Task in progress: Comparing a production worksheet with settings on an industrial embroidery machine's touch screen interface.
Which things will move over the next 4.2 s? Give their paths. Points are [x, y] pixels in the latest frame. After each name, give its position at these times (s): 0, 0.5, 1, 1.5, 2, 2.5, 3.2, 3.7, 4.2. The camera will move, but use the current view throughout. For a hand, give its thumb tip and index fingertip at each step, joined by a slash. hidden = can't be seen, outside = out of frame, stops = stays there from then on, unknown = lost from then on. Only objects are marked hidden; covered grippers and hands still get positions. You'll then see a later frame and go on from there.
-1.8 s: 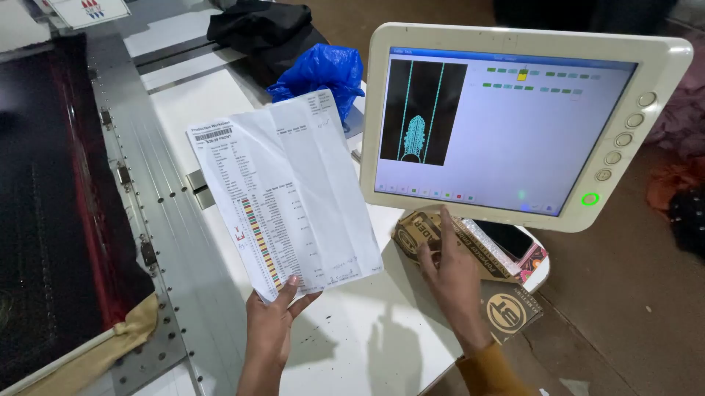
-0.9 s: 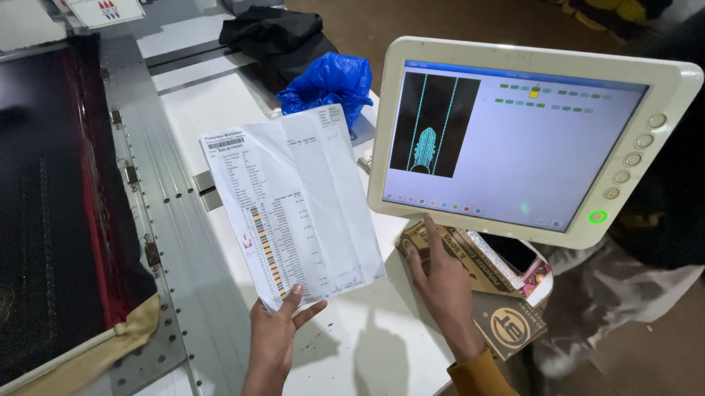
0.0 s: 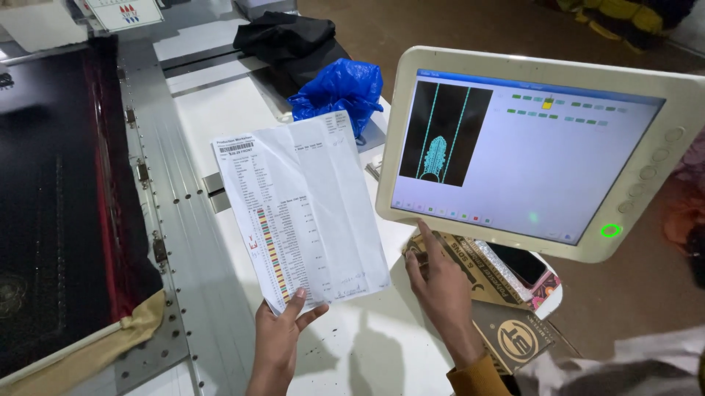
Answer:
white printed production worksheet: [303, 211] [307, 210] [309, 211] [328, 215] [340, 226] [346, 242] [358, 242] stops
left hand: [302, 288]/[296, 273] [304, 286]/[300, 271] [306, 287]/[298, 271] [315, 289]/[307, 273] [323, 293]/[320, 283] [338, 296]/[327, 292] [344, 301]/[336, 293] stops
right hand: [409, 255]/[424, 220] [415, 257]/[429, 221] [422, 250]/[433, 208] [391, 274]/[392, 254] [404, 282]/[399, 269] [411, 295]/[406, 287] [420, 286]/[413, 286] stops

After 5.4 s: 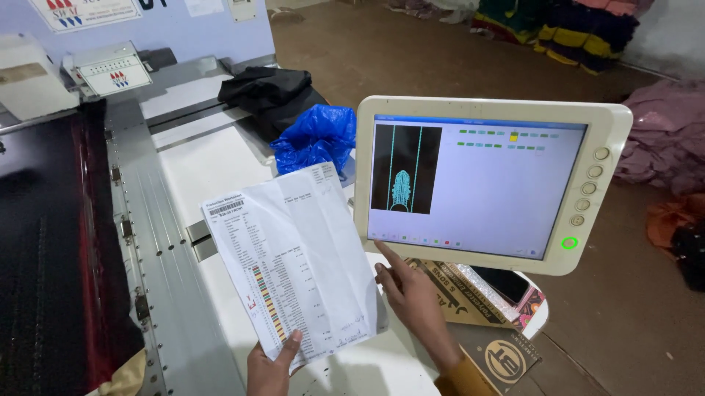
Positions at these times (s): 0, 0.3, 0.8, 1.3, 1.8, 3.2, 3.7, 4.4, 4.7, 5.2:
white printed production worksheet: [297, 264] [305, 264] [312, 264] [312, 264] [306, 259] [320, 263] [327, 270] [323, 266] [310, 262] [308, 264]
left hand: [298, 333]/[289, 329] [302, 333]/[293, 327] [316, 339]/[307, 327] [313, 336]/[304, 326] [312, 335]/[303, 324] [319, 335]/[310, 321] [315, 333]/[310, 321] [311, 327]/[306, 322] [301, 325]/[296, 319] [299, 327]/[293, 320]
right hand: [379, 268]/[380, 239] [374, 293]/[366, 298] [381, 301]/[375, 308] [379, 305]/[375, 305] [392, 300]/[385, 291] [383, 301]/[378, 310] [393, 304]/[387, 312] [403, 305]/[399, 299] [448, 283]/[459, 256] [440, 296]/[465, 249]

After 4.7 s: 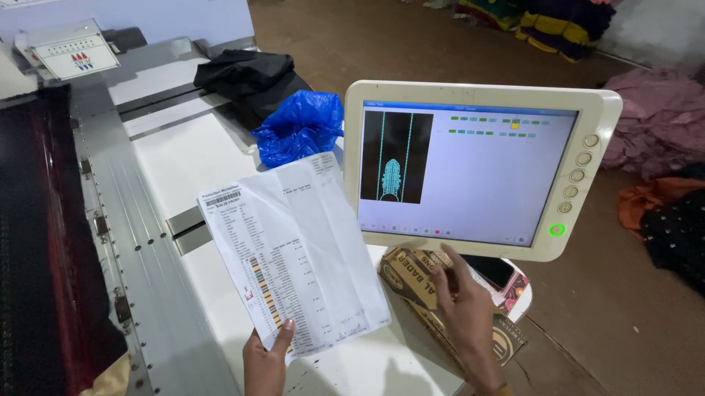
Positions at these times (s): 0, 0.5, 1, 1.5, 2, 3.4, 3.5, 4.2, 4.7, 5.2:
white printed production worksheet: [297, 255] [295, 257] [291, 257] [281, 260] [276, 264] [296, 282] [296, 282] [290, 274] stops
left hand: [290, 320]/[284, 314] [288, 322]/[281, 315] [284, 324]/[278, 317] [276, 325]/[270, 317] [270, 329]/[265, 319] [282, 325]/[279, 321] stops
right hand: [438, 273]/[448, 245] [430, 285]/[455, 238] [410, 286]/[439, 240] [393, 282]/[420, 238] [369, 279]/[365, 257] [357, 290]/[357, 304] [357, 291]/[360, 306] [385, 284]/[380, 274] [389, 267]/[398, 228] [367, 275]/[360, 278]

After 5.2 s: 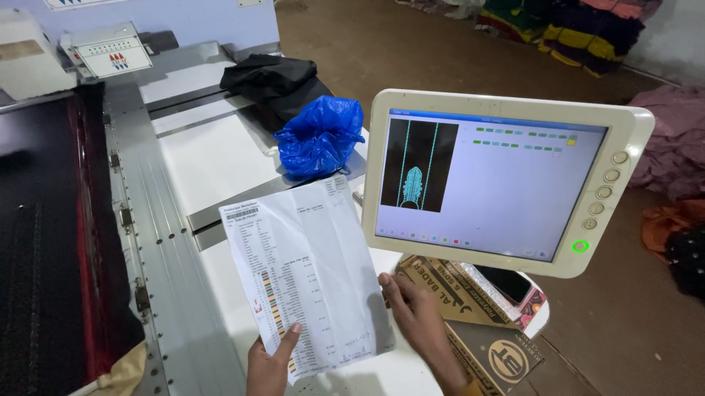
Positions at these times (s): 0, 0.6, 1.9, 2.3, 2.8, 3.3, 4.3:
left hand: [297, 325]/[291, 319] [306, 327]/[301, 324] [290, 324]/[284, 325] [300, 326]/[292, 319] [304, 328]/[298, 320] [306, 327]/[299, 320] [312, 329]/[301, 321]
right hand: [385, 280]/[377, 283] [383, 286]/[379, 289] [375, 272]/[373, 256] [376, 293]/[371, 314] [377, 297]/[380, 316] [379, 298]/[374, 310] [385, 293]/[376, 306]

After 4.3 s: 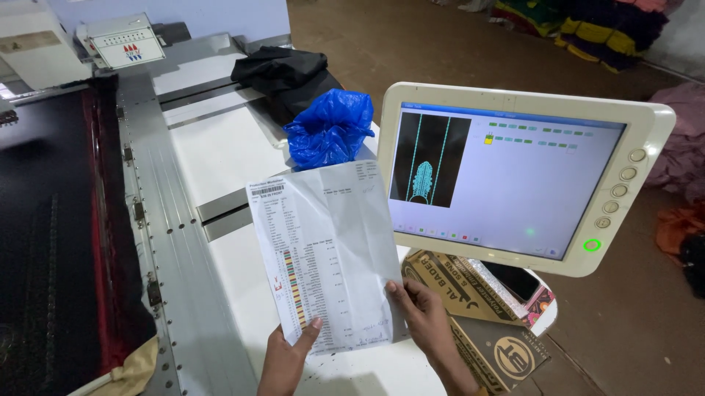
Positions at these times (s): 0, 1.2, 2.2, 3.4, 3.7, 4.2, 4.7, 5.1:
white printed production worksheet: [327, 259] [331, 258] [310, 269] [308, 267] [307, 268] [322, 272] [331, 274] [335, 286]
left hand: [319, 319]/[309, 312] [318, 320]/[312, 311] [299, 318]/[294, 309] [301, 317]/[295, 314] [299, 318]/[295, 311] [309, 316]/[303, 308] [314, 318]/[308, 312] [317, 320]/[314, 316]
right hand: [392, 286]/[383, 298] [393, 291]/[386, 295] [397, 296]/[392, 292] [431, 278]/[440, 239] [416, 272]/[424, 229] [407, 281]/[392, 282] [397, 297]/[393, 296] [401, 299]/[397, 299]

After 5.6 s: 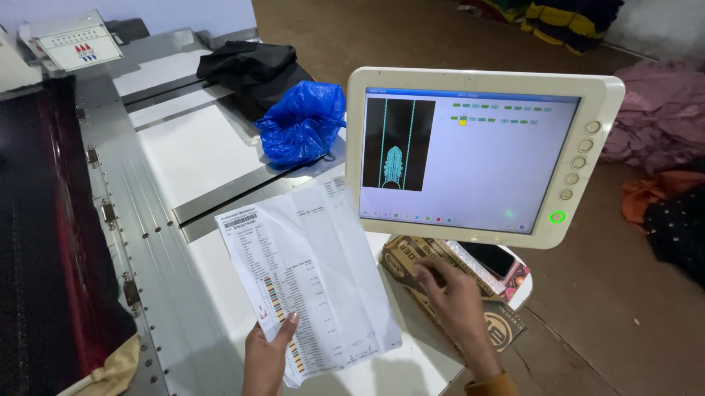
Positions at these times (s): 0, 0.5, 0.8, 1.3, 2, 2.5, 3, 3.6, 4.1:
white printed production worksheet: [307, 278] [314, 280] [311, 280] [304, 280] [310, 281] [316, 284] [318, 292] [317, 285] [280, 283]
left hand: [295, 314]/[292, 309] [299, 314]/[296, 308] [295, 314]/[292, 310] [289, 315]/[286, 310] [296, 315]/[293, 311] [300, 316]/[296, 314] [295, 313]/[294, 304] [298, 313]/[296, 303] [265, 311]/[261, 306]
right hand: [421, 275]/[418, 266] [446, 251]/[451, 220] [420, 268]/[417, 257] [396, 276]/[395, 257] [428, 264]/[433, 241] [379, 291]/[374, 295] [381, 294]/[373, 295] [376, 276]/[371, 276] [368, 259]/[373, 224]

